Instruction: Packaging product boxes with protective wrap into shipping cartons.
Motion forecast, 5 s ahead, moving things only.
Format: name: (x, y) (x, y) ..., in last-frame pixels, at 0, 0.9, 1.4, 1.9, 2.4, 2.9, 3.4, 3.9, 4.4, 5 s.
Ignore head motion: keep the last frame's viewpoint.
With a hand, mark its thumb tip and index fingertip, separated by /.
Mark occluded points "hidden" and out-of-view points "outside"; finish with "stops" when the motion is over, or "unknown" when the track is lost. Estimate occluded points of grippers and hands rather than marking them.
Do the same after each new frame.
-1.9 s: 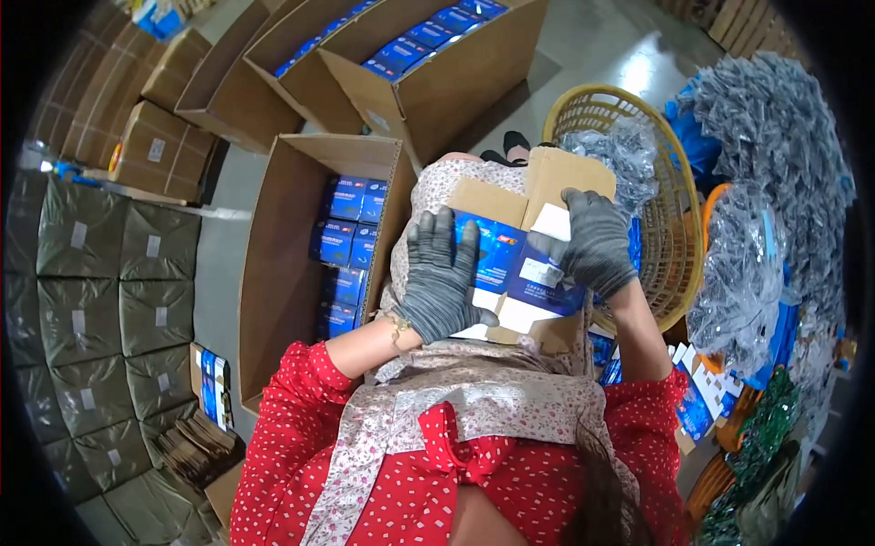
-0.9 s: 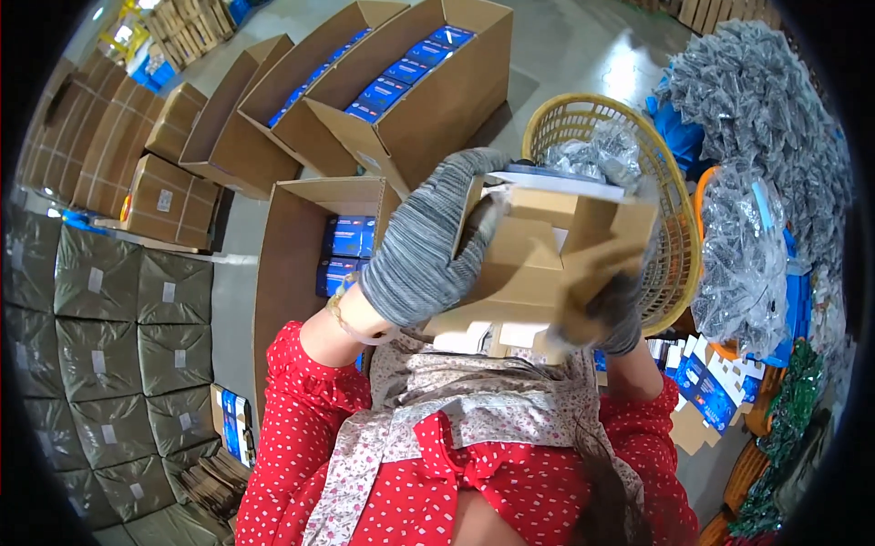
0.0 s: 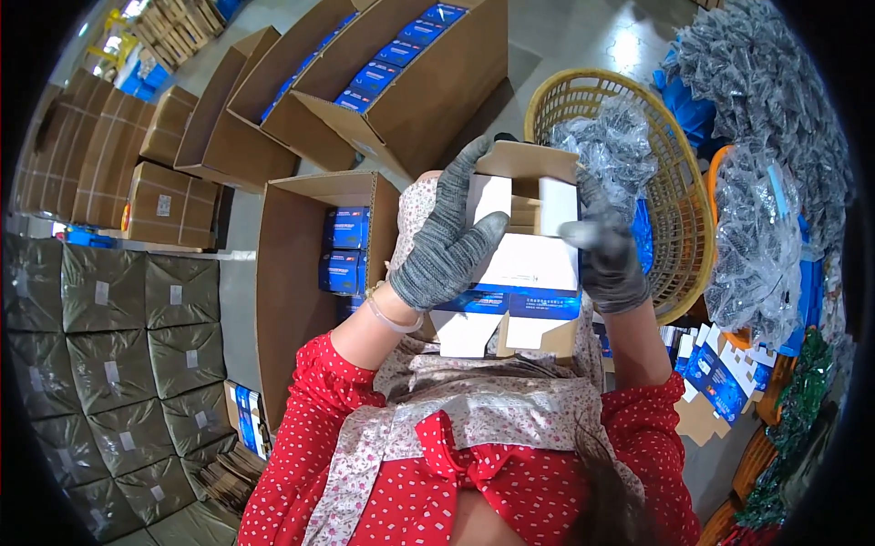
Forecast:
blue product box: (524, 225) (542, 275) (496, 244) (418, 290) (377, 357) (374, 321) (381, 321) (411, 285) (448, 199) (402, 249)
bubble-wrapped part: hidden hidden hidden hidden hidden (585, 273) (589, 265) (596, 257) (520, 213) (464, 246)
left hand: (497, 221)/(487, 153) (503, 218)/(496, 182) (426, 302)/(390, 209) (400, 266)/(389, 238) (282, 270)/(297, 268) (337, 260)/(353, 264) (338, 231)/(366, 265) (395, 278)/(382, 252) (467, 250)/(436, 166) (452, 282)/(425, 178)
right hand: (595, 236)/(552, 177) (549, 229)/(557, 195) (532, 279)/(517, 224) (546, 168)/(547, 152) (572, 209)/(577, 193) (577, 272)/(595, 254) (579, 270)/(589, 249) (597, 252)/(587, 240) (558, 271)/(548, 223) (474, 241)/(453, 216)

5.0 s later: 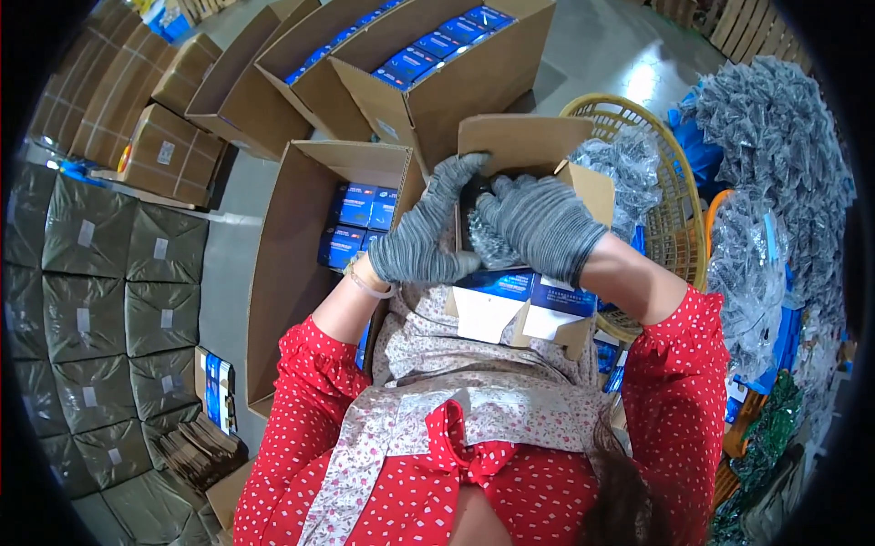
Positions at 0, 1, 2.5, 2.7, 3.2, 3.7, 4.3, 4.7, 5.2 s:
blue product box: (517, 205) (508, 248) (347, 315) (355, 302) (344, 248) stops
blue product box: (526, 298) (526, 298) (526, 298) (526, 298) (513, 258) (642, 278) (605, 250) (573, 222) (555, 229)
left hand: (483, 266)/(478, 161) (470, 285)/(493, 194) (341, 314)/(355, 295) (353, 303)/(360, 279) (472, 288)/(467, 230) (537, 329)/(584, 206) (514, 210)/(514, 167) (511, 195)/(511, 165) (541, 230)/(547, 176)
right hand: (507, 231)/(487, 205) (551, 290)/(525, 207) (646, 235)/(657, 206) (662, 236)/(673, 207) (546, 284)/(555, 214) (649, 106)/(652, 145) (558, 287)/(596, 216) (572, 247)/(601, 199) (572, 239)/(576, 186)

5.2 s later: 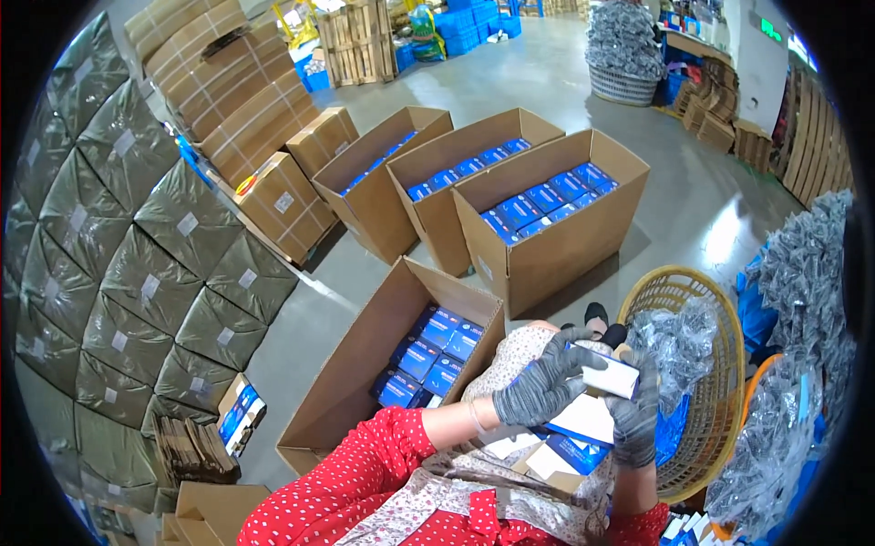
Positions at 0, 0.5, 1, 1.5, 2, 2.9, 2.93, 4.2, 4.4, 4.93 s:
blue product box: (585, 396) (574, 387) (564, 369) (485, 397) (481, 399) (453, 402) (464, 396) (573, 371) (582, 360) (556, 362)
bubble-wrapped part: hidden hidden hidden (616, 384) (597, 394) (613, 402) (620, 404) (546, 385) (561, 382) (547, 391)
left hand: (586, 390)/(601, 347) (578, 375)/(590, 328) (544, 397)/(563, 331) (435, 344)/(463, 336) (433, 349)/(462, 348) (402, 327)/(434, 324) (408, 329)/(441, 324) (528, 391)/(540, 324) (536, 389)/(545, 319) (527, 369)/(528, 325)
right hand: (609, 400)/(625, 356) (588, 382)/(615, 335) (585, 420)/(604, 356) (635, 376)/(647, 371) (612, 377)/(629, 393) (620, 390)/(624, 388) (621, 394)/(625, 389) (539, 402)/(542, 376) (537, 384)/(551, 357) (555, 393)/(559, 380)

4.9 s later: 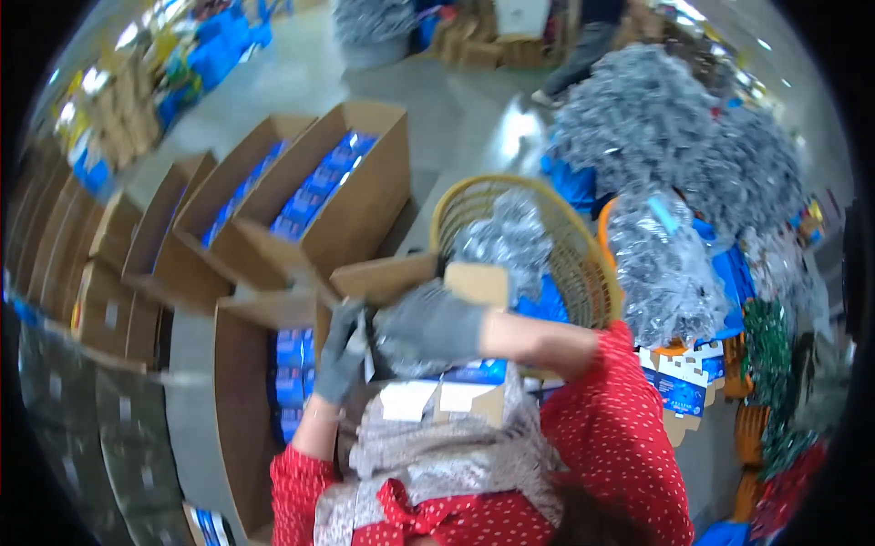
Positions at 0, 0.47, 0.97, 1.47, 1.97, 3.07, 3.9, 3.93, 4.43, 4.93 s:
blue product box: (396, 321) (407, 343) (399, 365) (392, 340) (379, 334) (384, 346) (394, 361) (395, 359) (399, 359) (325, 357)
bubble-wrapped part: (399, 348) (409, 360) (395, 353) (382, 347) (370, 341) (388, 363) hidden hidden hidden hidden
left hand: (368, 341)/(348, 304) (394, 338)/(374, 308) (384, 417)/(376, 328) (404, 375)/(389, 301) (358, 387)/(359, 310) (358, 367)/(345, 321) (399, 408)/(379, 337) (397, 405)/(377, 337) (400, 404)/(377, 343) (358, 396)/(287, 338)
right hand: (402, 345)/(400, 333) (412, 340)/(410, 303) (424, 405)/(391, 321) (416, 373)/(413, 342) (382, 350)/(379, 328) (433, 343)/(422, 323) (418, 400)/(391, 327) (416, 399)/(390, 329) (416, 410)/(394, 336) (490, 314)/(490, 277)

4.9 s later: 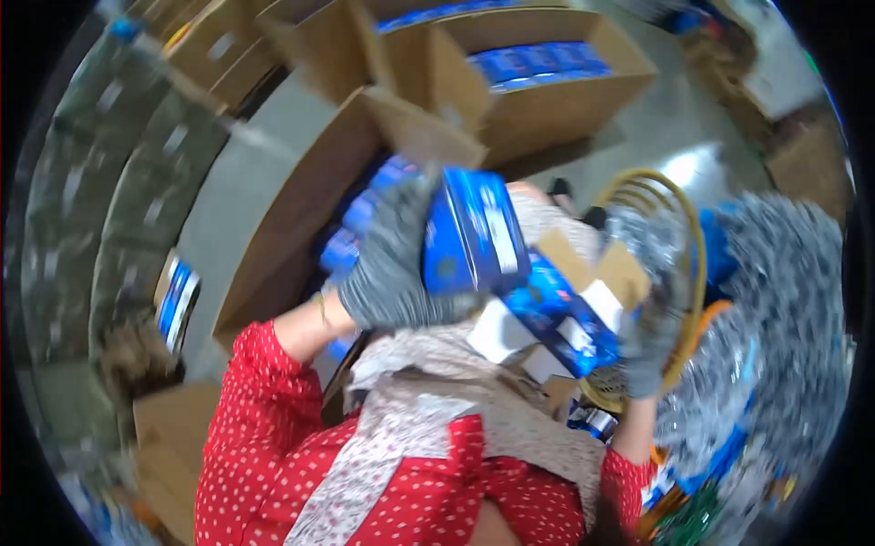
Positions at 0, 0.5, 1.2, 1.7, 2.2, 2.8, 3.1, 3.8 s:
blue product box: (472, 232) (351, 323) hidden hidden hidden hidden hidden hidden
blue product box: (558, 311) (558, 311) (547, 308) (601, 279) (580, 284) (579, 295) (565, 284) (568, 309)
left hand: (469, 294)/(446, 181) (348, 339)/(380, 305) (504, 298)/(523, 236) (575, 314)/(638, 229) (607, 246)/(605, 193) (595, 289)/(612, 228) (551, 280)/(562, 213) (545, 299)/(573, 251)
right hand: (625, 315)/(648, 285) (644, 286)/(670, 260) (558, 331)/(599, 296) (694, 219)/(664, 231) (596, 348)/(656, 290) (586, 305)/(625, 273) (577, 296)/(620, 252) (572, 300)/(599, 258)

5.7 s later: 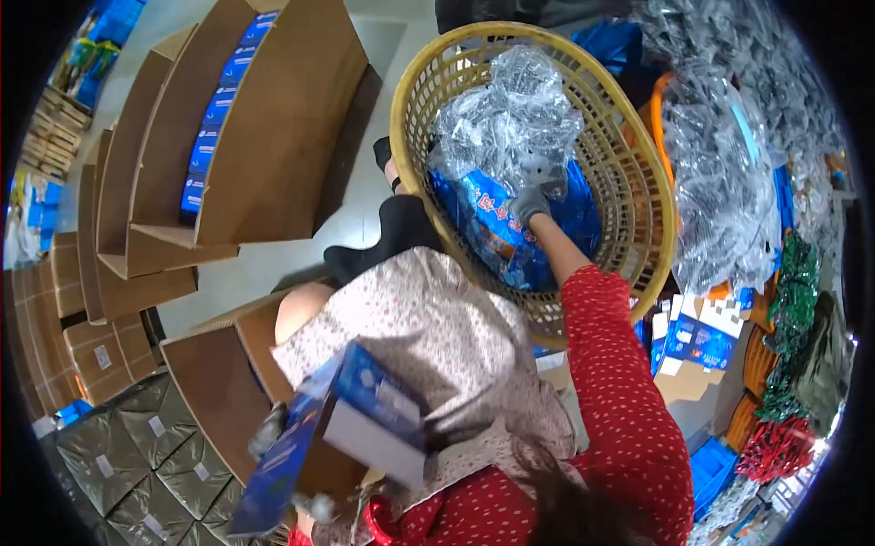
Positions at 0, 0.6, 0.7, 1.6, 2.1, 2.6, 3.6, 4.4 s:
blue product box: (342, 434) (336, 452) (337, 452) (332, 419) (312, 397) (358, 381) (406, 385) (431, 377)
bubble-wrapped part: (536, 175) (500, 245) (499, 247) (520, 236) (482, 410) (363, 377) hidden hidden
left hand: (286, 423)/(273, 416) (258, 418)/(263, 389) (261, 418)/(265, 390) (303, 411)/(270, 396) (333, 429)/(259, 385) (373, 416)/(296, 364) (408, 419)/(346, 357) (421, 397)/(378, 336)
right hand: (500, 197)/(511, 184) (497, 264)/(501, 246) (496, 265)/(499, 244) (542, 225)/(501, 205) (488, 468)/(497, 371) (392, 396)/(334, 368) (449, 404)/(384, 329) (437, 391)/(419, 303)

